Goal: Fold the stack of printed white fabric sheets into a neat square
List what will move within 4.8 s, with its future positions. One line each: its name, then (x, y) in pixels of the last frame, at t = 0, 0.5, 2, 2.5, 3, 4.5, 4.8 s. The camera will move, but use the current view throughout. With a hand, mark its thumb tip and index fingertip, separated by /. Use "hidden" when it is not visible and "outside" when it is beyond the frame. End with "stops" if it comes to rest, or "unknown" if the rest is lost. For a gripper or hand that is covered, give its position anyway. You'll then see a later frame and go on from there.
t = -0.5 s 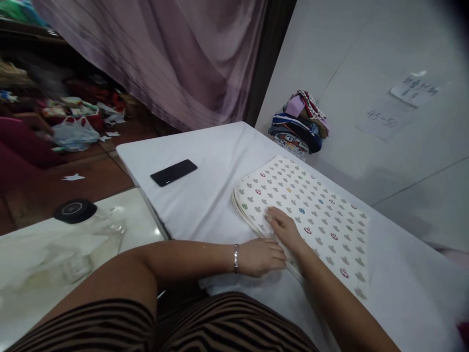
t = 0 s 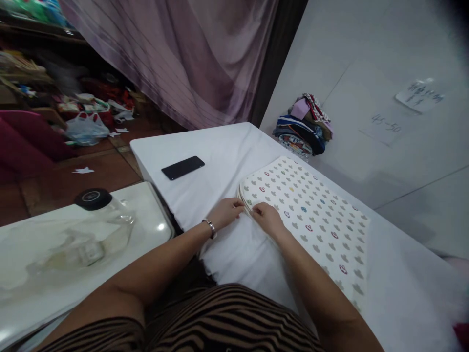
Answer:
left hand: (243, 208)/(245, 209) (251, 214)/(253, 217) (258, 217)/(254, 223) (260, 217)/(253, 222) (260, 213)/(254, 221) (240, 192)/(236, 195) (243, 191)/(240, 196)
right hand: (252, 212)/(252, 212) (272, 226)/(270, 228) (270, 228)/(266, 228) (266, 228)/(264, 227) (263, 228)/(265, 226) (268, 234)/(262, 228) (266, 235)/(262, 229)

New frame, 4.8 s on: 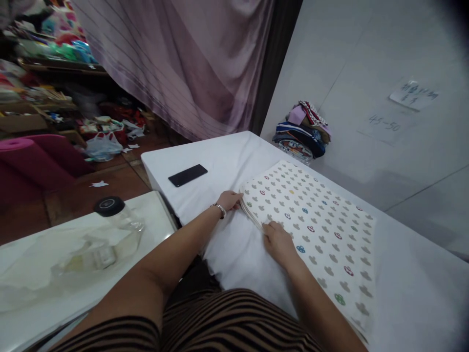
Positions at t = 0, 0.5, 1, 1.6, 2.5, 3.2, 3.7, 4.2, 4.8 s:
stack of printed white fabric sheets: (310, 218) (306, 215) (304, 213) (306, 214) (305, 215) (304, 215) (303, 215) (302, 212) (299, 208)
left hand: (243, 194)/(241, 200) (241, 206)/(241, 208) (243, 206)/(242, 213) (242, 205)/(239, 212) (239, 203)/(238, 209) (237, 200)/(237, 205) (240, 199)/(240, 199) (238, 199)/(238, 201) (236, 197)/(237, 200)
right hand: (267, 236)/(263, 231) (247, 212)/(249, 213) (251, 209)/(248, 212) (246, 211)/(247, 214) (244, 214)/(246, 212) (243, 213)/(243, 204) (243, 212)/(242, 202) (241, 203)/(241, 205) (243, 195)/(244, 201)

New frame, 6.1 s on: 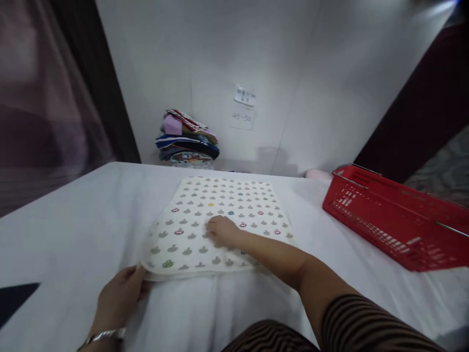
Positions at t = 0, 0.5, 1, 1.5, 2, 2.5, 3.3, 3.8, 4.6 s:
stack of printed white fabric sheets: (224, 217) (227, 217) (225, 220) (222, 220) (214, 216) (210, 219) stops
left hand: (146, 268)/(145, 272) (147, 267)/(149, 272) (143, 269)/(146, 275) (139, 275)/(144, 279) (137, 276)/(143, 279) (138, 275)/(145, 276) (139, 273)/(146, 274) (139, 273)/(147, 272) (141, 267)/(144, 275)
right hand: (211, 234)/(209, 235) (239, 224)/(234, 221) (226, 220)/(222, 218) (192, 221)/(189, 220) (166, 221)/(155, 225) (151, 241)/(140, 246) (144, 254)/(146, 256) (145, 257)/(144, 261) (143, 263)/(139, 266)

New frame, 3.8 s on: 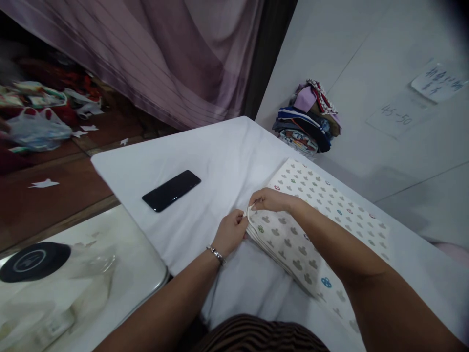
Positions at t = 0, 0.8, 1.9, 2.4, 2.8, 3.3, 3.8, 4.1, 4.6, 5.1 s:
stack of printed white fabric sheets: (320, 224) (320, 225) (313, 220) (312, 220) (312, 220) (313, 220) (312, 221) (312, 221) (313, 221) (310, 218)
right hand: (254, 209)/(251, 210) (250, 212)/(247, 211) (281, 171)/(279, 172) (278, 172)/(273, 172) (281, 173)/(276, 173) (283, 177)/(279, 177) (281, 176)/(279, 177) (277, 177)/(275, 176) (278, 177)/(275, 174) (275, 169)/(273, 169)

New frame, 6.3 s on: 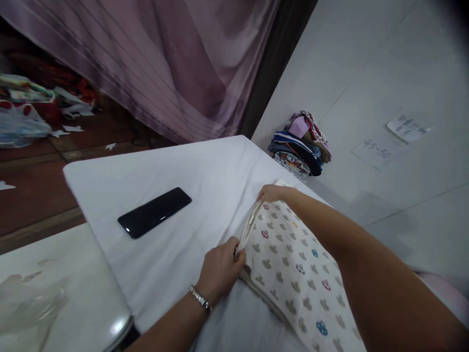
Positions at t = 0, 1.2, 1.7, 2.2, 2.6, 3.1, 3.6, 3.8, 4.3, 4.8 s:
left hand: (241, 251)/(238, 255) (240, 250)/(237, 253) (236, 247)/(233, 234) (237, 248)/(237, 229) (237, 248)/(236, 229) (237, 248)/(235, 234) stops

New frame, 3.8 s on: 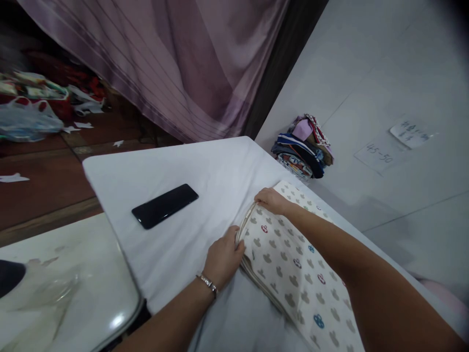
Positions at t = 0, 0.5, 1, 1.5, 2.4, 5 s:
stack of printed white fabric sheets: (308, 250) (308, 251) (308, 251) (307, 250) (320, 262) (308, 249)
left hand: (241, 242)/(239, 231) (241, 241)/(239, 230) (241, 241)/(239, 230) (237, 237)/(235, 224) (232, 237)/(231, 229) (250, 212)/(238, 218)
right hand: (259, 203)/(256, 205) (260, 205)/(258, 206) (259, 205)/(256, 205) (257, 201)/(253, 201) (240, 276)/(241, 248) (380, 298)/(378, 304)

